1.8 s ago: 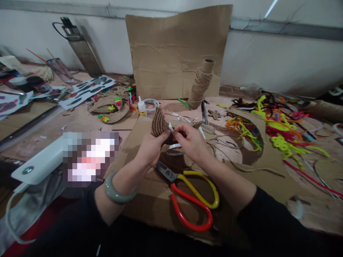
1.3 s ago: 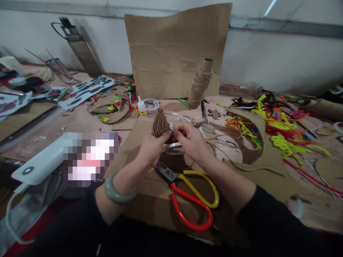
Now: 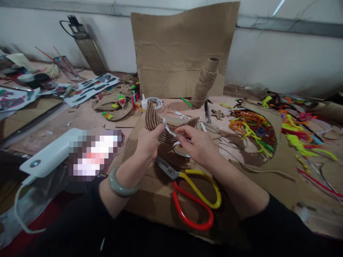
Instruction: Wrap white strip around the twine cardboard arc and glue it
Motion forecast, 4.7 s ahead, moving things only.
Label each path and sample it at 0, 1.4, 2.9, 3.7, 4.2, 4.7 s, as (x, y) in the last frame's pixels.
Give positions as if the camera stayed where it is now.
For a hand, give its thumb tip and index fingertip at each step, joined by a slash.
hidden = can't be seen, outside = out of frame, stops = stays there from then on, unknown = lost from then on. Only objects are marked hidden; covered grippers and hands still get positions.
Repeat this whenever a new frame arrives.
twine-covered cardboard arc: (165, 137) (169, 138) (169, 139) (165, 126) (164, 125) (159, 125)
white strip: (170, 131) (172, 130) (174, 131) (177, 131) (174, 129) (172, 130)
left hand: (168, 123)/(164, 122) (171, 125)/(166, 120) (174, 127)/(169, 121) (181, 134)/(177, 129) (178, 132)/(175, 127) (174, 129)/(168, 126)
right hand: (178, 136)/(173, 134) (179, 132)/(182, 135) (180, 132)/(185, 132) (183, 131)/(182, 131) (181, 131)/(180, 133) (178, 134)/(179, 128)

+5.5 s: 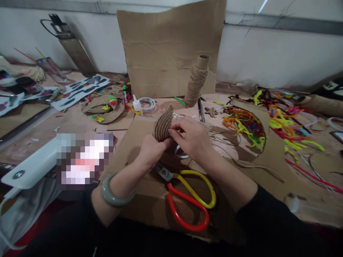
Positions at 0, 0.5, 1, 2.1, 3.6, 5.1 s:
twine-covered cardboard arc: (163, 128) (163, 129) (164, 129) (164, 130) (156, 127) (153, 128)
white strip: (178, 148) (173, 134) (174, 135) (174, 137) (171, 135) (168, 132)
left hand: (175, 138)/(172, 138) (173, 139)/(172, 138) (172, 141)/(172, 139) (174, 142)/(174, 140) (169, 134)/(166, 130) (164, 130)/(160, 124)
right hand: (172, 129)/(170, 130) (174, 128)/(175, 132) (174, 128)/(172, 132) (173, 134)/(176, 138) (179, 138)/(176, 137) (185, 134)/(183, 134)

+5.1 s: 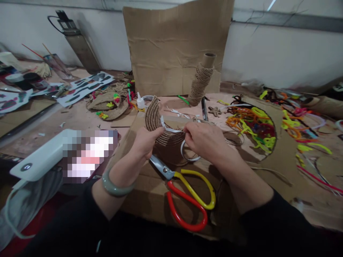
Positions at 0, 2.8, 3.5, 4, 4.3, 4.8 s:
white strip: (171, 130) (177, 136) (174, 133) (172, 132) (175, 131) (170, 132)
right hand: (189, 132)/(186, 133) (189, 138)/(187, 142) (180, 136)/(176, 138) (177, 135)/(175, 138) (179, 135)/(178, 138) (176, 136)/(177, 140)

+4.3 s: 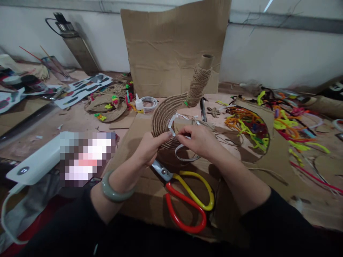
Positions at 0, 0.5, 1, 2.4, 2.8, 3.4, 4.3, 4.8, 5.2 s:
twine-covered cardboard arc: (160, 124) (157, 124) (159, 122) (148, 119) (146, 117) stops
white strip: (173, 133) (169, 134) (171, 131) (168, 129) (165, 127) stops
scissors with red and yellow handles: (180, 186) (180, 186) (180, 186) (180, 186) (180, 186) (188, 184) (215, 169) (219, 166) (217, 165)
left hand: (173, 132)/(173, 128) (171, 130)/(167, 125) (175, 135)/(172, 130) (164, 126)/(162, 123) (161, 126)/(159, 123) (159, 125)/(156, 120) (159, 125)/(158, 124) stops

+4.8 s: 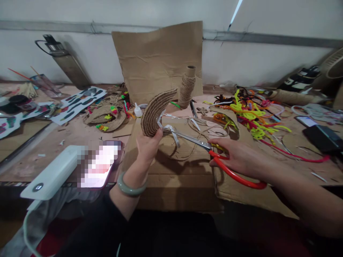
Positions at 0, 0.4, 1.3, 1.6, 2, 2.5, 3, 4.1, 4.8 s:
twine-covered cardboard arc: (150, 120) (149, 120) (151, 122) (145, 119) (143, 118) (144, 118) (145, 119) (130, 118) (145, 119)
white strip: (165, 128) (165, 127) (166, 129) (164, 127) (162, 126) (162, 127) (162, 127) (140, 117) (153, 118)
scissors with red and yellow handles: (213, 152) (212, 152) (217, 150) (211, 151) (204, 151) (203, 151) (202, 151) (194, 165) (195, 165)
left hand: (161, 128)/(158, 126) (161, 128)/(158, 126) (165, 131)/(161, 127) (161, 127)/(157, 122) (160, 126)/(156, 122) (160, 127)/(157, 122) (161, 127)/(157, 122) (150, 124)/(145, 121) (160, 127)/(157, 124)
right hand: (208, 159)/(204, 142) (207, 160)/(203, 147) (211, 158)/(208, 144) (207, 160)/(202, 144) (200, 158)/(196, 144) (197, 158)/(195, 144) (196, 158)/(193, 148) (200, 170)/(190, 160) unknown

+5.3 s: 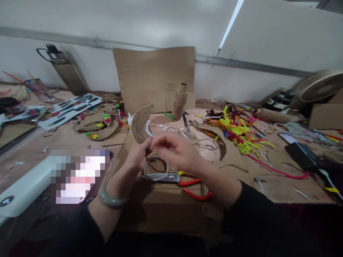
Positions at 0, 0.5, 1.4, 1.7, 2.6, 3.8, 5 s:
twine-covered cardboard arc: (146, 133) (154, 135) (154, 152) (154, 152) (148, 143) (151, 141) (155, 133)
white strip: (154, 134) (163, 139) (160, 146) (161, 146) (155, 141) (158, 139) (162, 138)
right hand: (154, 154)/(154, 157) (160, 139)/(162, 141) (162, 133)/(164, 141) (163, 132)/(165, 141) (156, 143)/(162, 149) (161, 138)/(163, 147) (162, 133)/(165, 140)

